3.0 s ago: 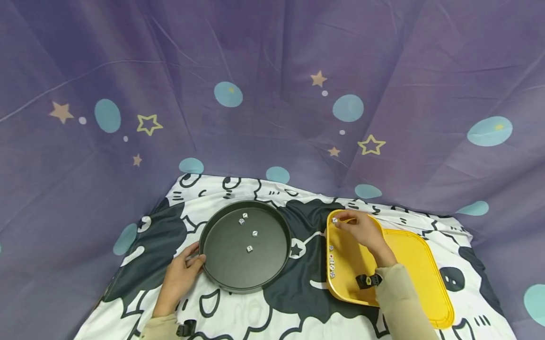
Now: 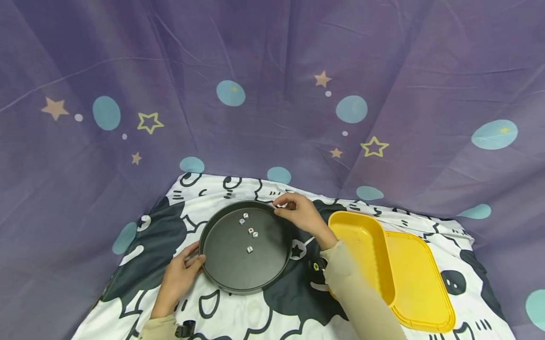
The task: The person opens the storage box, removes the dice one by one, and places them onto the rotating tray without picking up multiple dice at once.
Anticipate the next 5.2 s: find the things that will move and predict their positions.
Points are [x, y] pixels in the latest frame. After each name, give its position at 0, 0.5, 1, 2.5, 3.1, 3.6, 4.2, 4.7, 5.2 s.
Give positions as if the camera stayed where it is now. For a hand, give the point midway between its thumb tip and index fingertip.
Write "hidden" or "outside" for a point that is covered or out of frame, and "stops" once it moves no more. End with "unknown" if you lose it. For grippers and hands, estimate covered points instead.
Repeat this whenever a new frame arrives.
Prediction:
small white die: [333, 250] [333, 250] [333, 250] [333, 249] [334, 242] [337, 226] [313, 214] [283, 206] [256, 210]
right hand: [268, 208] [307, 210] [325, 220] [326, 250] [328, 244] [330, 228] [306, 214] [276, 207] [249, 211]

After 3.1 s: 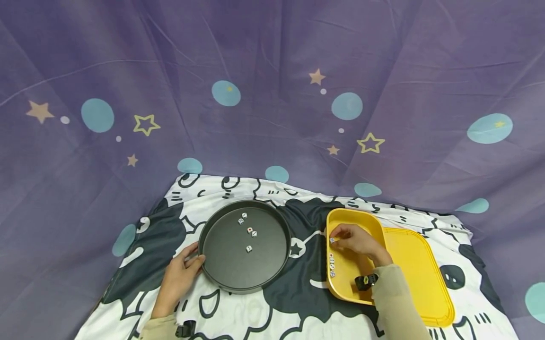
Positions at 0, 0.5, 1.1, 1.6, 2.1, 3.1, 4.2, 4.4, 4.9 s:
small white die: [332, 240] [335, 224] [311, 212] [281, 205] [253, 209] [257, 221] [267, 226] stops
right hand: [326, 242] [328, 226] [304, 213] [274, 206] [247, 211] [248, 214] [327, 230] [328, 239] [327, 254]

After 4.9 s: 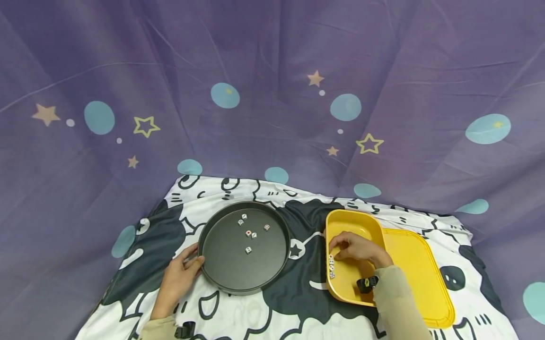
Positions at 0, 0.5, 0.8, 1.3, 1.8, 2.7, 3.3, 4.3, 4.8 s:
small white die: [330, 258] [332, 259] [331, 256] [333, 250] [335, 239] [297, 212] [263, 204] [243, 214] [252, 212]
right hand: [327, 255] [326, 259] [326, 257] [326, 252] [329, 240] [290, 213] [256, 206] [236, 216] [253, 212]

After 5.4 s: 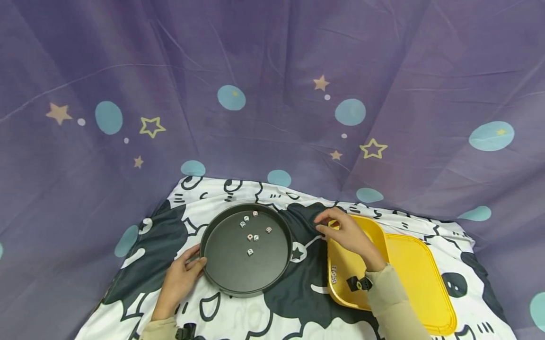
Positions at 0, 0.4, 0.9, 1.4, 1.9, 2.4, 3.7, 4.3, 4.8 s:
small white die: [334, 269] [334, 269] [334, 269] [334, 268] [335, 265] [335, 249] [276, 215] [249, 216] [246, 227]
right hand: [311, 225] [332, 245] [331, 264] [330, 269] [330, 265] [330, 249] [269, 216] [243, 218] [240, 221]

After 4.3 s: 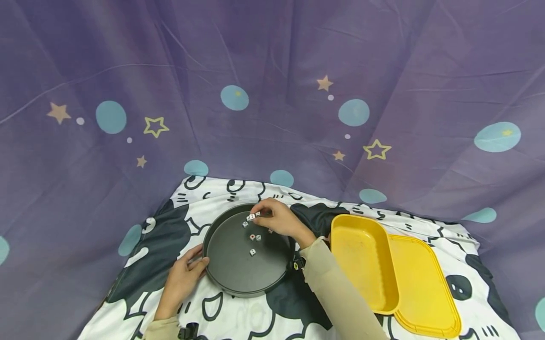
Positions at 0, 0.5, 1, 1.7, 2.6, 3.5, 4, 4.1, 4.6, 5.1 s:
small white die: [252, 216] [249, 227] [237, 233] stops
small white die: [336, 276] [336, 276] [336, 276] [336, 276] [336, 276] [337, 270] [338, 256] [338, 251] [328, 236] [303, 223]
right hand: [246, 218] [243, 221] [261, 219] [328, 235] [332, 271] [331, 270] [332, 257] [332, 253] [323, 236] [297, 224]

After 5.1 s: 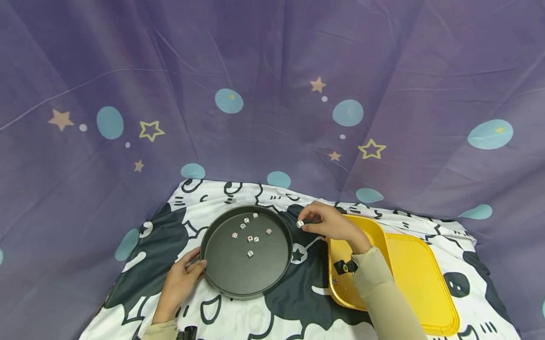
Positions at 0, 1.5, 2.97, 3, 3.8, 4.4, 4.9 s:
small white die: [300, 224] [246, 226] [239, 235] stops
small white die: [336, 281] [336, 281] [336, 281] [336, 281] [335, 280] [335, 273] [337, 259]
right hand: [294, 225] [241, 224] [331, 261] [331, 263] [330, 279] [329, 274] [332, 260]

